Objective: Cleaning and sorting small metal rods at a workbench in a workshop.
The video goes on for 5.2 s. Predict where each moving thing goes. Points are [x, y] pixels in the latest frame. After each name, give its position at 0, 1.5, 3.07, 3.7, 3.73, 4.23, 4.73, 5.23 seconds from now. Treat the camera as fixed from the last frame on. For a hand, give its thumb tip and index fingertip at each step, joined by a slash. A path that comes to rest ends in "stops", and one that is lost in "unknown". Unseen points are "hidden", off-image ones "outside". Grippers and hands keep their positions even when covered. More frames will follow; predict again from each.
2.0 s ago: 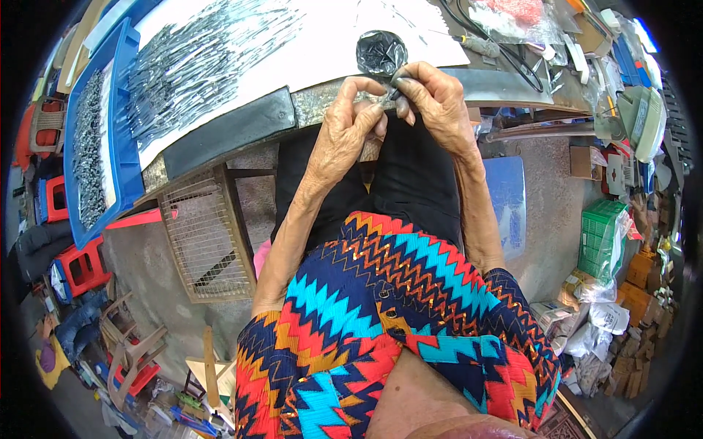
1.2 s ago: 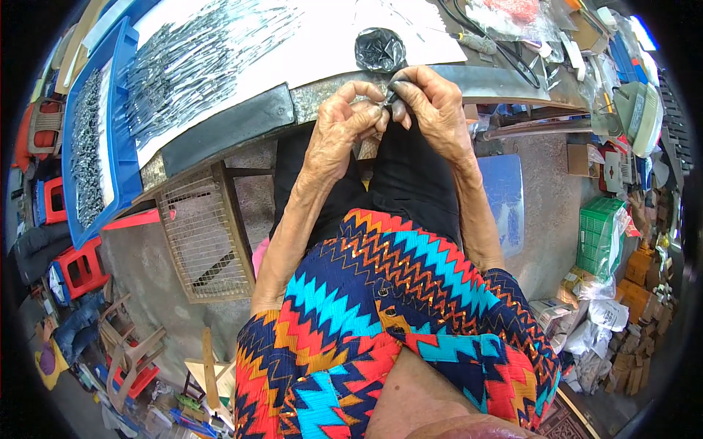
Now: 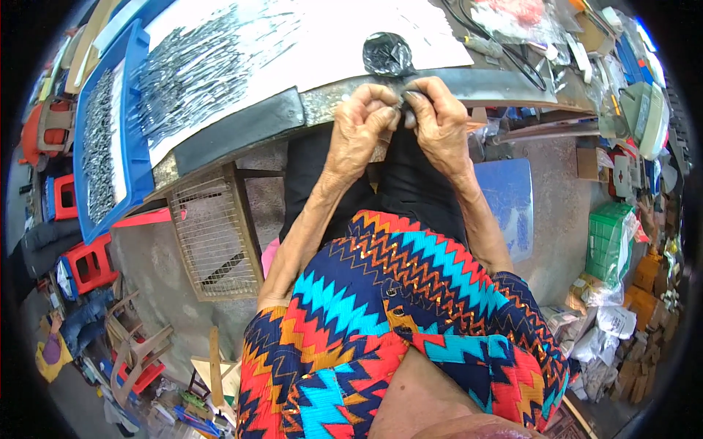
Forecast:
thin metal rod: [401, 105] [294, 21] hidden hidden hidden hidden hidden hidden
thin metal rod: [364, 11] [364, 11] [364, 11] [364, 11] [364, 11] [353, 0] [347, 45] [372, 63]
left hand: [393, 111]/[395, 102] [286, 27]/[291, 20] [272, 11]/[277, 1] [365, 10]/[357, 3] [365, 10]/[357, 3] [349, 14]/outside [344, 60]/[350, 48] [367, 68]/[378, 62]
right hand: [411, 96]/[409, 94] [407, 78]/[406, 82] [409, 92]/[409, 94] [411, 96]/[410, 97] [412, 95]/[411, 97] [411, 58]/[409, 51] [384, 56]/[385, 49] [399, 41]/[396, 45]

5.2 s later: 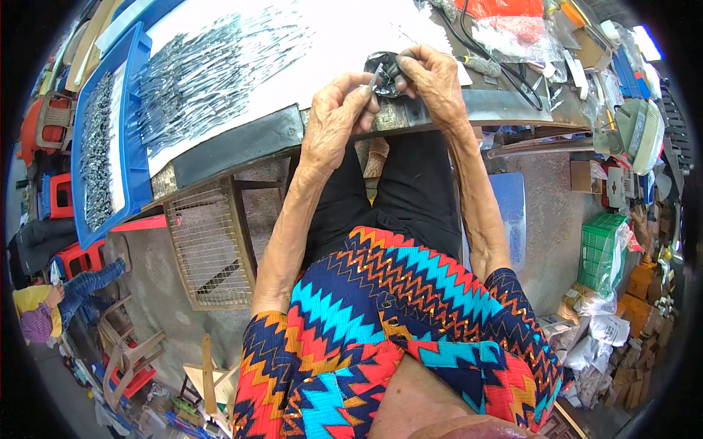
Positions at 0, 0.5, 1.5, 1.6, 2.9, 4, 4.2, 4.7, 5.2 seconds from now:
thin metal rod: [372, 82] [388, 89] [387, 90] [388, 90] [304, 72] hidden hidden hidden hidden
left hand: [367, 88]/[378, 82] [379, 92]/[386, 88] [375, 102]/[377, 92] [375, 102]/[377, 93] [294, 70]/[300, 60] [393, 32]/[405, 29] [390, 34]/[398, 31] stops
right hand: [400, 61]/[396, 64] [406, 68]/[399, 54] [405, 67]/[391, 66] [404, 68]/[391, 68] [381, 76]/[382, 71] [424, 89]/[423, 86] [431, 91]/[428, 88] stops

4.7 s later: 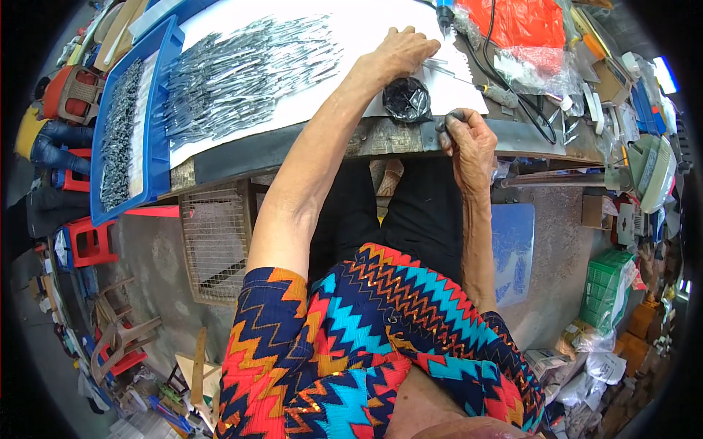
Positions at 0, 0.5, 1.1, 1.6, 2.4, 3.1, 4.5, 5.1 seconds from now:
thin metal rod: [438, 64] [431, 65] [445, 100] [408, 114] [409, 124] [393, 140] [369, 140] [371, 147]
left hand: [415, 53]/[426, 53] [412, 56]/[423, 55] [419, 92]/[430, 87] [401, 137]/[407, 124] [394, 149]/[397, 130] [384, 157]/[386, 135] [368, 146]/[375, 125] [370, 149]/[376, 130]
right hand: [450, 118]/[448, 115] [450, 118]/[450, 115] [453, 106]/[450, 103] [425, 103]/[421, 100] [432, 102]/[422, 99] [414, 121]/[408, 121] [416, 100]/[419, 94] [418, 96]/[419, 90]

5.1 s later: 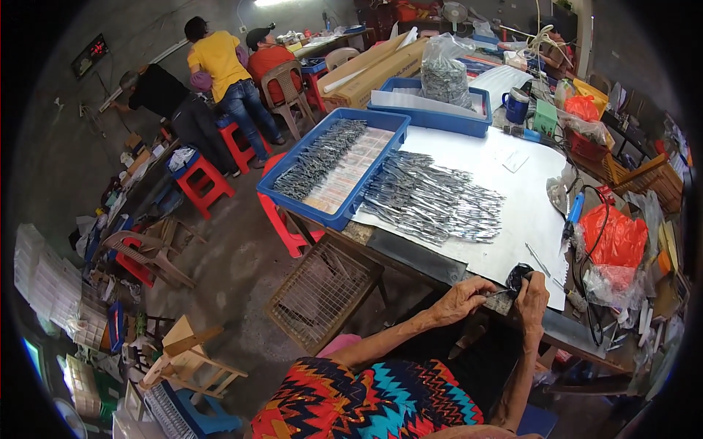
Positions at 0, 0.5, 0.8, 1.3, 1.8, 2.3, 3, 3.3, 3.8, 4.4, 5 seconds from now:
thin metal rod: [497, 293] [499, 295] [498, 298] [497, 297] [494, 296] [494, 295] [490, 297] [489, 297] [489, 298] [488, 267] [486, 212]
left hand: [484, 300]/[494, 291] [484, 303]/[494, 294] [486, 304]/[496, 295] [485, 304]/[494, 295] [482, 303]/[491, 294] [481, 302]/[491, 294] [480, 303]/[490, 295] [479, 303]/[489, 294] [479, 304]/[488, 296] [475, 274]/[482, 269] [476, 215]/[485, 211]

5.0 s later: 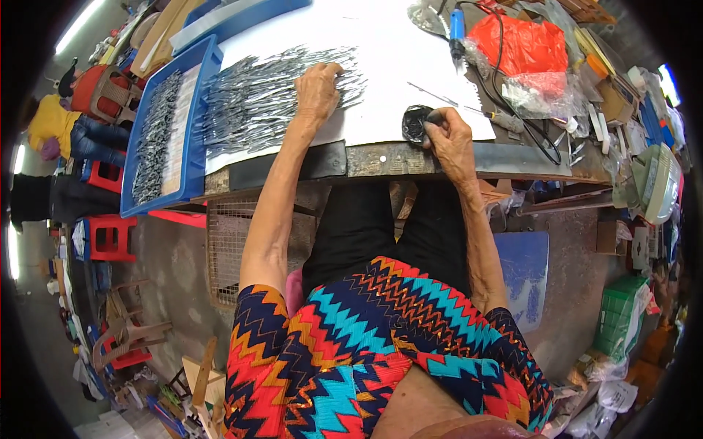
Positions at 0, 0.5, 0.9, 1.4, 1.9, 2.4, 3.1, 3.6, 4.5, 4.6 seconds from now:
thin metal rod: [434, 94] [434, 94] [434, 94] [434, 92] [420, 80] [388, 92] [412, 150] [415, 153] [417, 158] [417, 158]
left hand: [331, 81]/[339, 73] [332, 83]/[338, 74] [403, 79]/[410, 74] [414, 86]/[415, 81] [417, 81]/[416, 74] [371, 83]/[377, 78] [402, 156]/[406, 157] [406, 160]/[409, 161] [409, 163]/[410, 165] [410, 165]/[410, 166]
right hand: [428, 124]/[429, 120] [428, 126]/[430, 121] [449, 129]/[450, 124] [458, 134]/[459, 129] [451, 135]/[453, 124] [438, 135]/[440, 124] [424, 142]/[425, 137] [436, 136]/[431, 132] [427, 143]/[426, 141] [429, 144]/[427, 143]

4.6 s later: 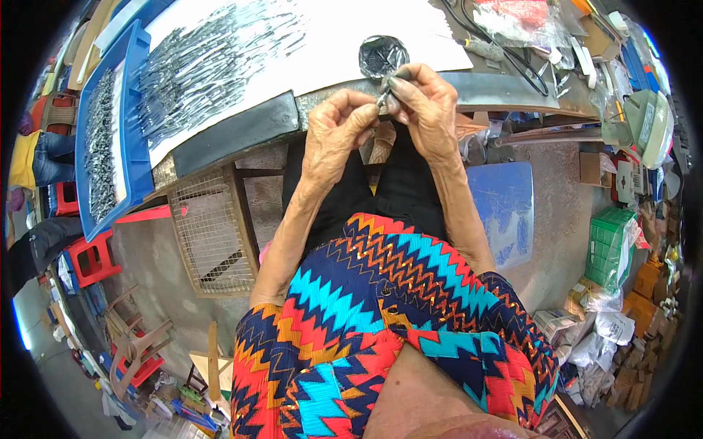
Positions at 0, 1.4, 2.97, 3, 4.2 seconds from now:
thin metal rod: [383, 98] [288, 27] hidden hidden hidden
left hand: [375, 107]/[376, 107] [285, 28]/[287, 23] [303, 89]/[304, 68] [302, 90]/[303, 70] [256, 103]/[255, 88]
right hand: [395, 80]/[392, 79] [394, 57]/[396, 49] [391, 47]/[395, 48] [391, 47]/[396, 48] [405, 38]/[409, 41]

